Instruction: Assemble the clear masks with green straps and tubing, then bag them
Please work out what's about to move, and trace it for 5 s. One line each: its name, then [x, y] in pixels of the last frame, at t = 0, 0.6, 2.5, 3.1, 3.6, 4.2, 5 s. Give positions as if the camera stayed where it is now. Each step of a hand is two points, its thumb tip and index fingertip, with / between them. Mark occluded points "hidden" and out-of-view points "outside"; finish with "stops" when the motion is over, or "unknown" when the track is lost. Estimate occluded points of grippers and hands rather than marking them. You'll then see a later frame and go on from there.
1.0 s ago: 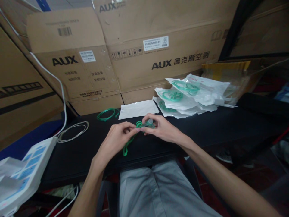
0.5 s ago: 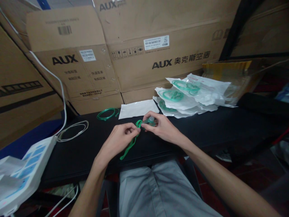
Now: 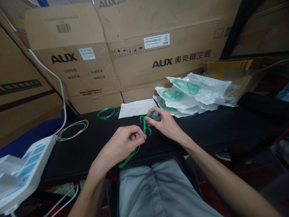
clear oxygen mask: [154, 117] [148, 122] [148, 122] [141, 125] [139, 122] [142, 123] [142, 122]
green elastic strap: [135, 150] [133, 136] [80, 146] [68, 156] stops
left hand: [145, 136]/[143, 142] [138, 124]/[136, 133] [98, 130]/[96, 130] [135, 123]/[136, 127] [136, 121]/[138, 119] [136, 120]/[142, 122] [140, 122]/[144, 120]
right hand: [146, 118]/[148, 117] [142, 126]/[142, 123] [143, 129]/[142, 119] [142, 132]/[132, 121] [137, 130]/[138, 107] [143, 130]/[137, 117] [144, 123]/[141, 118]

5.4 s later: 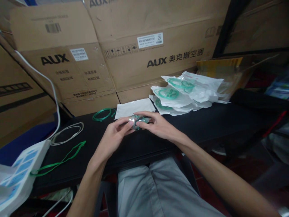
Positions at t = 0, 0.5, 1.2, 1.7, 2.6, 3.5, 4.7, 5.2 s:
clear oxygen mask: [138, 122] [140, 124] [140, 125] [140, 125] [140, 125] [140, 126] [141, 134] [138, 137]
small metal nose clip: [133, 121] [134, 123] [135, 119] [136, 119] [134, 118] [132, 122] [132, 128] [111, 140]
left hand: [136, 123]/[137, 120] [136, 124]/[138, 122] [136, 123]/[132, 119] [137, 123]/[138, 116] [137, 123]/[136, 115] [134, 123]/[136, 119] [133, 132]/[135, 123] [105, 140]/[101, 141]
right hand: [137, 124]/[133, 115] [138, 125]/[131, 121] [138, 123]/[130, 118] [137, 123]/[131, 119] [138, 122]/[131, 123] [137, 135]/[135, 123] [136, 136]/[138, 137] [135, 140]/[137, 135]

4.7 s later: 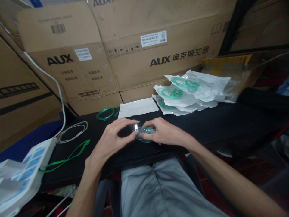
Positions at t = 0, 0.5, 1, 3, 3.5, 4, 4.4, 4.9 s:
clear oxygen mask: [145, 133] [141, 136] [141, 137] [119, 123] stops
small metal nose clip: [136, 127] [116, 139] [99, 148] stops
left hand: [137, 131]/[138, 122] [109, 139]/[105, 139] [103, 142]/[102, 137] unknown
right hand: [139, 136]/[142, 136] [139, 140]/[140, 135] [140, 142]/[139, 135] outside/[64, 192] [115, 173]/[111, 166] [146, 178]/[135, 147] [176, 155]/[170, 153] [178, 127]/[174, 128]

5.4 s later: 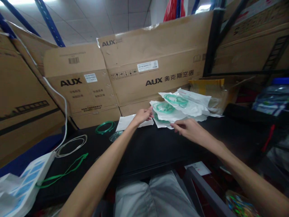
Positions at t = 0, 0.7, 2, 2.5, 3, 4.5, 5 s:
white and clear packaging bag: [167, 109] [163, 106] [144, 94] [143, 112] [121, 111] hidden [135, 120]
coiled green tubing: [164, 108] [164, 104] [147, 92] [147, 113] [168, 111] [153, 136] [146, 151]
clear oxygen mask with green strap: hidden hidden [151, 98] [152, 115] [168, 105] [149, 129] [147, 139]
left hand: [152, 106]/[152, 115] [155, 99]/[157, 102] [144, 102]/[142, 101] [136, 105]/[135, 111] [118, 113]/[120, 113] unknown
right hand: [171, 124]/[176, 132] [176, 117]/[176, 125] [155, 105]/[158, 106] [154, 110]/[155, 114] [174, 103]/[178, 105] [154, 124]/[160, 129] [154, 137]/[153, 136]

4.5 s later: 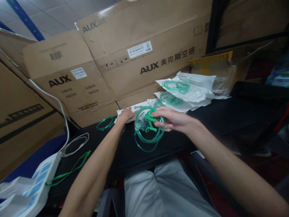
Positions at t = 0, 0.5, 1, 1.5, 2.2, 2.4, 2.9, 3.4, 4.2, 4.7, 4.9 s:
coiled green tubing: [148, 130] [145, 144] [141, 145] [137, 146] [136, 145] [137, 146] [134, 147] [134, 148] [133, 148] [131, 147] [131, 146]
clear oxygen mask with green strap: [144, 122] [145, 132] [139, 135] [138, 132] [141, 133] [142, 133] [140, 134] [136, 134] stops
right hand: [149, 116]/[156, 121] [153, 128]/[153, 127] [145, 123]/[146, 126] [140, 132]/[142, 129] [135, 135]/[134, 135] [135, 135]/[134, 136] [134, 136]/[133, 138] [134, 136]/[134, 135] [133, 135]/[131, 133] [130, 135]/[129, 136] [129, 133]/[130, 138]

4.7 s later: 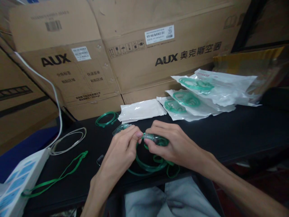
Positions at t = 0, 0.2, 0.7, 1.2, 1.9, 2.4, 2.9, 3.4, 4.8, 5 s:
coiled green tubing: [148, 157] [149, 156] [148, 157] [149, 158] [149, 157] [148, 147] [148, 148] [148, 146] [151, 169] [138, 147]
clear oxygen mask with green strap: [156, 140] [156, 140] [156, 145] [157, 140] [161, 140] [171, 136] [173, 139] [171, 136] [164, 133] [182, 119]
left hand: [140, 131]/[139, 144] [140, 131]/[141, 144] [142, 134]/[141, 146] [144, 134]/[138, 150] [145, 134]/[143, 148] [145, 136]/[148, 138] [138, 137]/[139, 136] [128, 136]/[131, 137] [146, 146]/[144, 150] [126, 129]/[125, 132]
right hand: [147, 140]/[145, 141] [147, 137]/[146, 144] [149, 138]/[148, 147] [152, 144]/[147, 143] [153, 142]/[149, 143] [159, 131]/[164, 136] [170, 142]/[168, 143] [167, 138]/[166, 140] [153, 141]/[153, 137] [164, 120]/[166, 125]

